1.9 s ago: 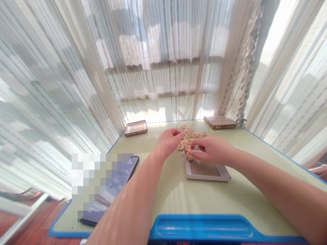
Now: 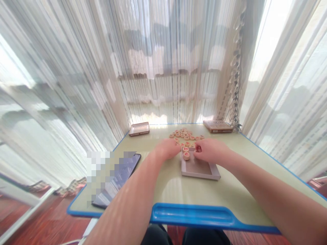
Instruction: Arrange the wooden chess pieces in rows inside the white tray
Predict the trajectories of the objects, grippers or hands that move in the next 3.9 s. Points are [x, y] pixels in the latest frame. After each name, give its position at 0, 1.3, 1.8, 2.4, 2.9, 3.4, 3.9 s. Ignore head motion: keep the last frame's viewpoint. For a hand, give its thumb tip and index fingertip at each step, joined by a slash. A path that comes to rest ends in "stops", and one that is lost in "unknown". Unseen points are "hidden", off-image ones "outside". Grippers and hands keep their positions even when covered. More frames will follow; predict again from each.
white square tray: [200, 165] [200, 165] [198, 160] [197, 156] stops
round wooden chess piece: [197, 149] [196, 156] [194, 154] [191, 151] [190, 155] [187, 156] hidden
right hand: [197, 152]/[200, 152] [199, 154]/[199, 152] [196, 151]/[196, 152] [193, 151]/[194, 151] [190, 155]/[192, 156] [188, 156]/[189, 159] unknown

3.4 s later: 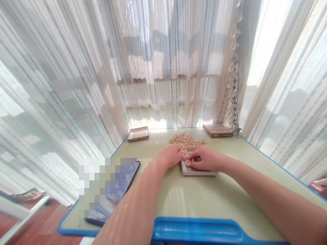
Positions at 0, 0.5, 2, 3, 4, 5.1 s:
left hand: [181, 151]/[179, 157] [181, 151]/[179, 157] [181, 151]/[179, 158] [181, 151]/[177, 158] [175, 152]/[181, 149] [172, 151]/[180, 145]

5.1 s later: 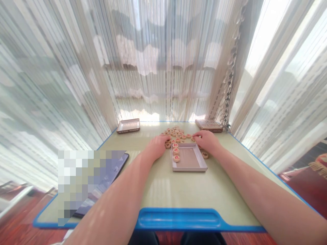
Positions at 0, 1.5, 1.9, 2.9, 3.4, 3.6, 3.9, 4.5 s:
left hand: [163, 144]/[172, 138] [168, 143]/[173, 137] [165, 144]/[172, 136] [165, 145]/[172, 137] [163, 143]/[170, 135] [159, 139]/[162, 128] [166, 138]/[161, 128] [174, 141]/[167, 130]
right hand: [197, 137]/[193, 137] [193, 139]/[192, 139] [191, 140]/[192, 139] [192, 139]/[193, 138] [197, 134]/[195, 132] [200, 135]/[196, 133] [200, 134]/[195, 131] [197, 134]/[193, 131]

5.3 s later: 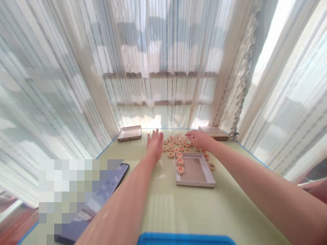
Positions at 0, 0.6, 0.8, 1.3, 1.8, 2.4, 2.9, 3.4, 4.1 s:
left hand: [159, 134]/[158, 129] [166, 136]/[164, 135] [166, 136]/[163, 135] [170, 139]/[161, 134] [170, 140]/[161, 135] [171, 140]/[163, 136] [172, 140]/[164, 137] stops
right hand: [187, 137]/[185, 136] [184, 140]/[184, 138] [188, 140]/[182, 138] [179, 140]/[180, 140] [181, 140]/[178, 136] [182, 138]/[182, 137] [181, 134]/[178, 134] [181, 136]/[181, 137] [184, 144]/[184, 142]

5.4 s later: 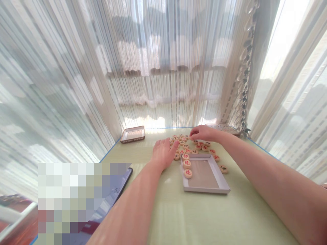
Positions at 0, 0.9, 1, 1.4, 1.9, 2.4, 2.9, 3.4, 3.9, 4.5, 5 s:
round wooden chess piece: [193, 138] [198, 175] [198, 174] [198, 175] [200, 174] [190, 170] [187, 172] stops
left hand: [177, 141]/[170, 139] [177, 150]/[178, 154] [176, 150]/[176, 155] [175, 150]/[174, 155] [177, 150]/[176, 155] stops
right hand: [192, 138]/[191, 138] [201, 176]/[196, 171] [202, 177]/[197, 172] [202, 178]/[201, 174] [204, 178]/[203, 173] [192, 175]/[191, 168] [189, 175]/[188, 172] [190, 175]/[191, 173] [197, 175]/[193, 176] [193, 175]/[191, 176] [204, 146]/[200, 148]

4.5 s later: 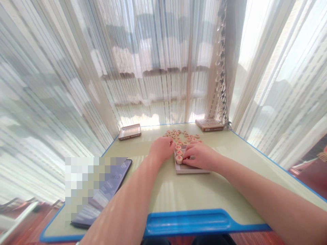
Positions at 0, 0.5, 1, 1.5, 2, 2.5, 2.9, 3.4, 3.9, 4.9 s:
round wooden chess piece: hidden hidden hidden hidden hidden hidden hidden [199, 140] [200, 140] [188, 163]
right hand: [184, 161]/[182, 163] [192, 137]/[190, 139] [192, 137]/[190, 143] [191, 139]/[188, 143] [191, 139]/[188, 142] [193, 136]/[191, 142] [193, 139]/[192, 141] [197, 139]/[200, 140] [199, 141]/[199, 139] [193, 163]/[189, 162]

